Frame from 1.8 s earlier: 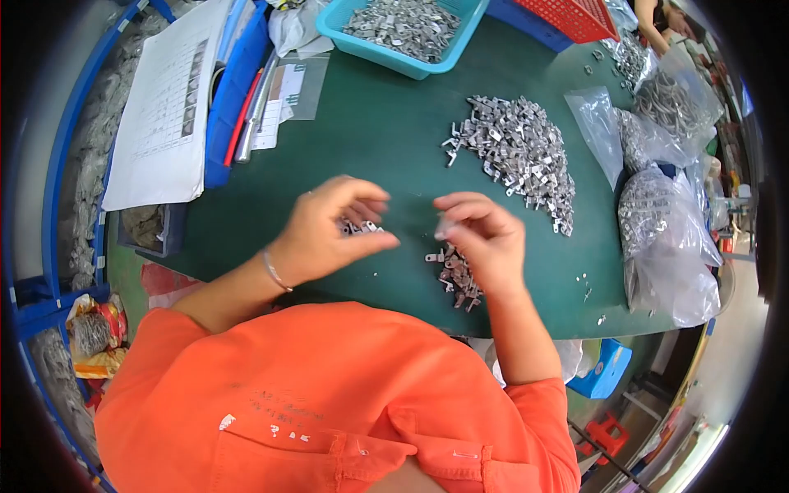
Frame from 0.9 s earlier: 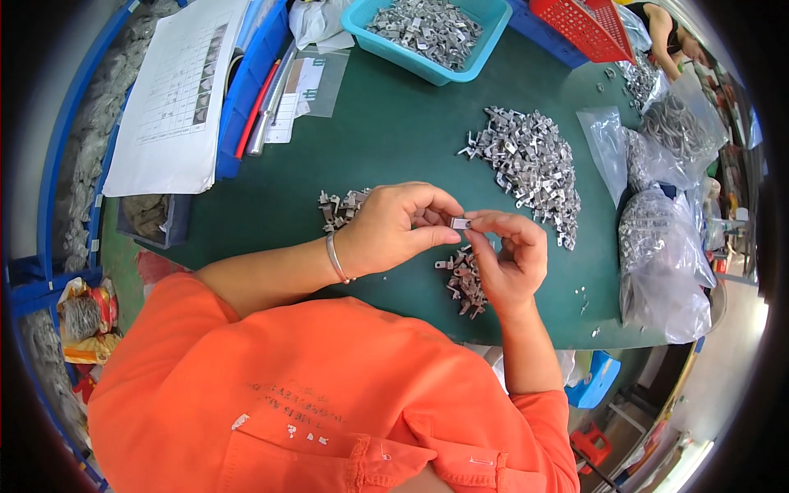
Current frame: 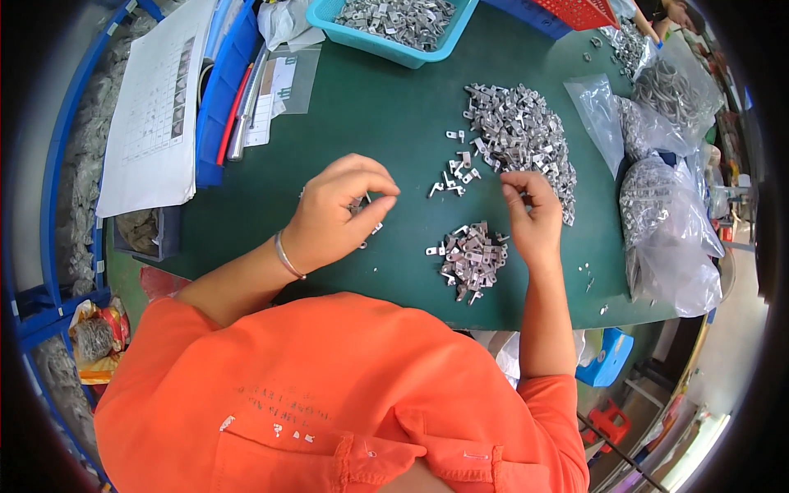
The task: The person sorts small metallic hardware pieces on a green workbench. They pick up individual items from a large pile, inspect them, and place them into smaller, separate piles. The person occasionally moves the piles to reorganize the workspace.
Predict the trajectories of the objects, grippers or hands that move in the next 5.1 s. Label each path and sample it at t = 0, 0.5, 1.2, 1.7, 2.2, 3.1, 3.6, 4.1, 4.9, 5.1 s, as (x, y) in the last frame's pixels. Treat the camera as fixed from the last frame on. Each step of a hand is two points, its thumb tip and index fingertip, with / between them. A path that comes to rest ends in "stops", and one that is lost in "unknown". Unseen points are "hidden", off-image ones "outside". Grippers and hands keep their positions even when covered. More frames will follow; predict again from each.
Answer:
small metal bracket: (508, 184) (457, 221) (442, 254) hidden hidden hidden hidden hidden hidden hidden
small metal bracket: hidden hidden hidden (463, 227) (449, 249) hidden hidden hidden hidden hidden
small metal bracket: hidden hidden hidden hidden hidden (455, 227) (347, 209) hidden hidden hidden
small metal bracket: (435, 189) (435, 189) (435, 189) (435, 189) (435, 189) (435, 189) (438, 201) (415, 223) hidden hidden
small metal bracket: hidden hidden hidden hidden hidden hidden hidden hidden (461, 232) (439, 212)
left hand: (386, 200)/(389, 194) (440, 236)/(443, 217) (425, 263)/(433, 256) (453, 244)/(455, 224) (430, 251)/(440, 247) (443, 226)/(448, 220) (326, 201)/(338, 203) (408, 225)/(411, 218) (457, 227)/(453, 223) (429, 215)/(429, 206)
right hand: (507, 191)/(505, 182) (459, 225)/(475, 209) (478, 224)/(478, 215) (467, 228)/(469, 215) (472, 239)/(472, 235) (472, 231)/(469, 224) (448, 193)/(441, 187) (462, 210)/(456, 201) (476, 237)/(469, 236) (467, 207)/(463, 199)

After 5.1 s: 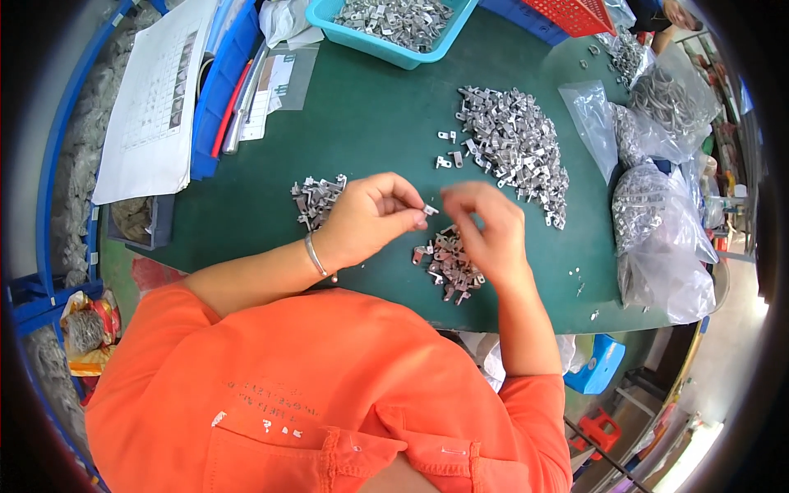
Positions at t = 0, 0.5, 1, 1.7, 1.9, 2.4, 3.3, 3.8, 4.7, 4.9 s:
small metal bracket: (457, 158) (445, 197) (457, 199) hidden hidden hidden hidden hidden hidden hidden
small metal bracket: hidden hidden hidden hidden (457, 173) (435, 206) hidden hidden hidden hidden
small metal bracket: hidden hidden hidden hidden hidden hidden (411, 210) (429, 232) hidden hidden
left hand: (418, 213)/(419, 204) (407, 209)/(411, 201) (425, 206)/(431, 194) (329, 184)/(329, 179) (357, 176)/(357, 158) (422, 212)/(428, 198) (398, 210)/(406, 202) (415, 227)/(422, 222) (393, 192)/(395, 190) (411, 210)/(418, 203)
right hand: (457, 206)/(453, 198) (459, 200)/(452, 200) (467, 208)/(465, 203) (441, 168)/(439, 155) (463, 176)/(464, 165) (438, 216)/(457, 183) (417, 216)/(427, 202) (427, 243)/(441, 225) (406, 217)/(411, 189) (429, 228)/(439, 204)

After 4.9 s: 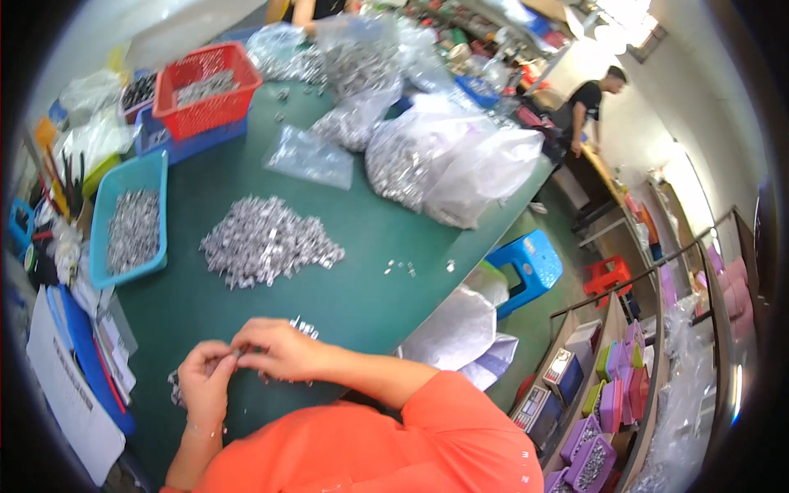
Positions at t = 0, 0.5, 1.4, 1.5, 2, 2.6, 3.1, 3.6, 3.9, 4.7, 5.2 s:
small metal bracket: (237, 354) (268, 351) hidden hidden hidden hidden hidden hidden hidden hidden hidden
small metal bracket: hidden hidden (303, 270) (308, 275) (291, 309) (280, 357) hidden hidden hidden hidden hidden
small metal bracket: hidden hidden hidden hidden hidden hidden (285, 305) (284, 345) hidden hidden hidden
small metal bracket: hidden hidden hidden hidden hidden hidden hidden hidden (300, 262) (289, 337) (291, 339)
left hand: (233, 355)/(231, 348) (262, 360)/(257, 348) (188, 375)/(185, 368) (198, 366)/(197, 360) (261, 360)/(258, 345) (275, 363)/(273, 359) (274, 351)/(268, 335) (276, 353)/(275, 345) (284, 354)/(285, 347) (287, 350)/(279, 341) (287, 353)/(290, 345)
right hand: (247, 357)/(237, 339) (279, 356)/(270, 340) (308, 268)/(312, 264) (312, 272)/(316, 268) (297, 307)/(295, 304) (303, 333)/(293, 338) (294, 307)/(290, 299) (301, 334)/(289, 333) (306, 265)/(306, 257) (299, 342)/(294, 330) (311, 277)/(315, 273)

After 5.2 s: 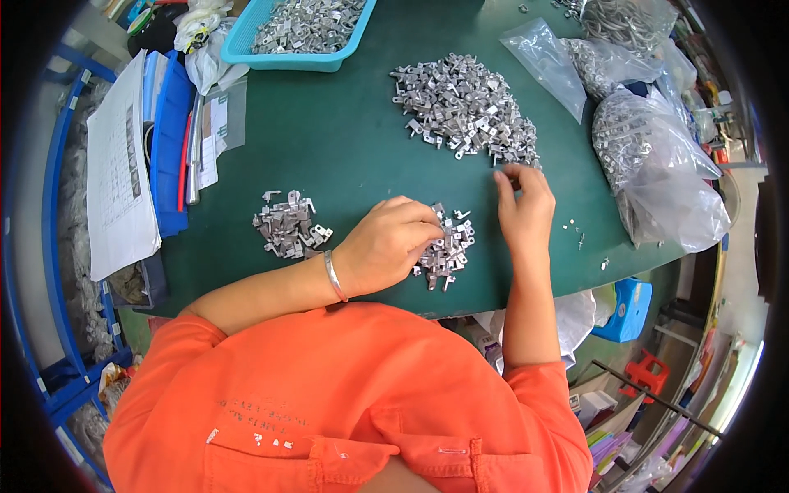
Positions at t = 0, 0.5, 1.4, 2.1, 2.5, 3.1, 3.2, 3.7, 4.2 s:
small metal bracket: (503, 169) (480, 197) hidden hidden hidden hidden hidden hidden hidden
small metal bracket: hidden hidden (487, 175) (310, 203) hidden hidden hidden hidden hidden
small metal bracket: hidden hidden hidden (482, 143) (472, 172) (307, 203) hidden hidden hidden
small metal bracket: hidden hidden hidden hidden hidden (461, 151) (461, 151) (446, 171) (406, 209)
left hand: (428, 241)/(439, 236) (428, 224)/(438, 208) (414, 221)/(422, 216) (304, 201)/(305, 192) (382, 201)/(387, 180) (298, 202)/(303, 195) (301, 200)/(305, 192) (399, 216)/(402, 186) (400, 216)/(405, 198)
right hand: (495, 178)/(501, 176) (491, 200)/(482, 202) (480, 184)/(480, 183) (484, 147)/(488, 148) (480, 183)/(477, 183) (463, 152)/(475, 150) (464, 150)/(473, 150) (446, 181)/(456, 171) (437, 210)/(437, 204)

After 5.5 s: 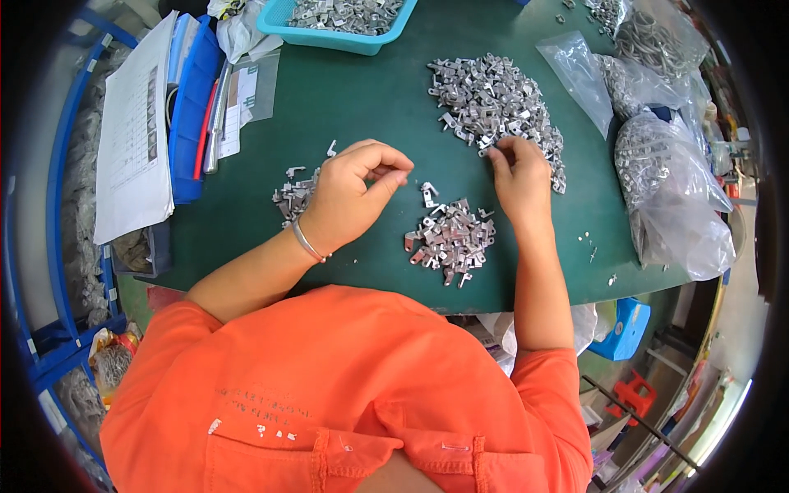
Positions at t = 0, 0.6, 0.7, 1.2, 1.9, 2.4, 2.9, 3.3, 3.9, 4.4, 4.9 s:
small metal bracket: hidden (425, 172) (383, 154) hidden hidden hidden hidden hidden hidden hidden hidden
small metal bracket: (488, 149) (506, 183) (510, 185) (508, 176) (456, 225) hidden hidden hidden hidden hidden hidden
small metal bracket: hidden hidden hidden (494, 170) (494, 170) (500, 199) (447, 224) hidden hidden hidden hidden
small metal bracket: hidden hidden hidden hidden hidden hidden (491, 150) (504, 183) (434, 197) hidden hidden
small metal bracket: hidden hidden hidden hidden hidden hidden hidden hidden hidden (482, 152) (465, 179)
left hand: (402, 179)/(408, 172) (412, 173)/(420, 167) (371, 152)/(381, 147) (314, 159)/(318, 152) (449, 228)/(451, 214) (432, 223)/(439, 217) (439, 226)/(444, 218) (437, 230)/(441, 223) (421, 206)/(422, 191) (345, 173)/(349, 159) (432, 197)/(438, 177)
right hand: (493, 154)/(499, 151) (506, 184)/(499, 173) (513, 184)/(503, 173) (516, 173)/(513, 166) (488, 210)/(490, 207) (502, 198)/(515, 184) (493, 159)/(499, 153) (508, 184)/(498, 178) (476, 175)/(479, 171) (475, 158)/(478, 153) (473, 172)/(462, 177)

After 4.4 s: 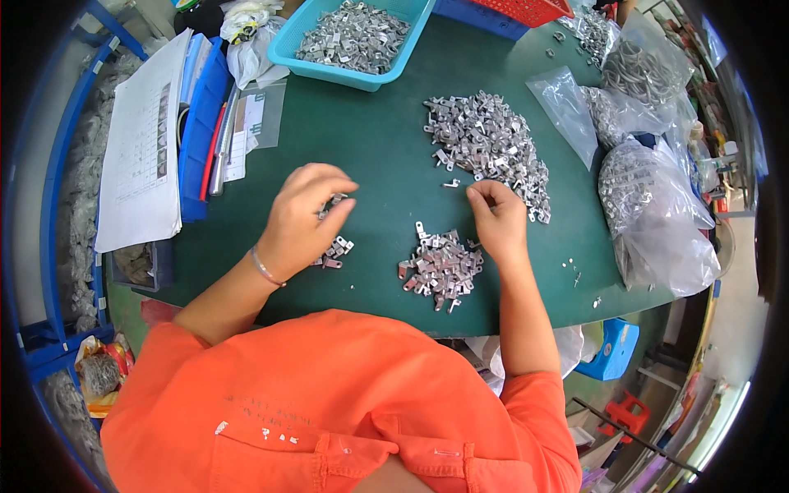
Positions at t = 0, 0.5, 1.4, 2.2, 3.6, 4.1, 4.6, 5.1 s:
small metal bracket: (473, 186) (457, 212) (328, 194) hidden hidden hidden hidden hidden
small metal bracket: hidden hidden (450, 174) (314, 187) hidden hidden hidden hidden
small metal bracket: hidden hidden hidden (440, 167) (418, 262) hidden hidden hidden
small metal bracket: hidden hidden hidden hidden hidden (490, 180) (435, 242) (443, 263)
left hand: (347, 203)/(352, 190) (427, 229)/(432, 210) (317, 199)/(321, 196) (308, 197)/(311, 181) (407, 261)/(413, 260) (413, 255)/(421, 239) (421, 247)/(428, 232) (425, 274)/(433, 267)
right hand: (467, 192)/(469, 187) (465, 206)/(454, 211) (454, 186)/(458, 180) (455, 167)/(449, 155) (484, 226)/(485, 221) (487, 190)/(490, 187) (439, 252)/(451, 246) (463, 254)/(463, 249)

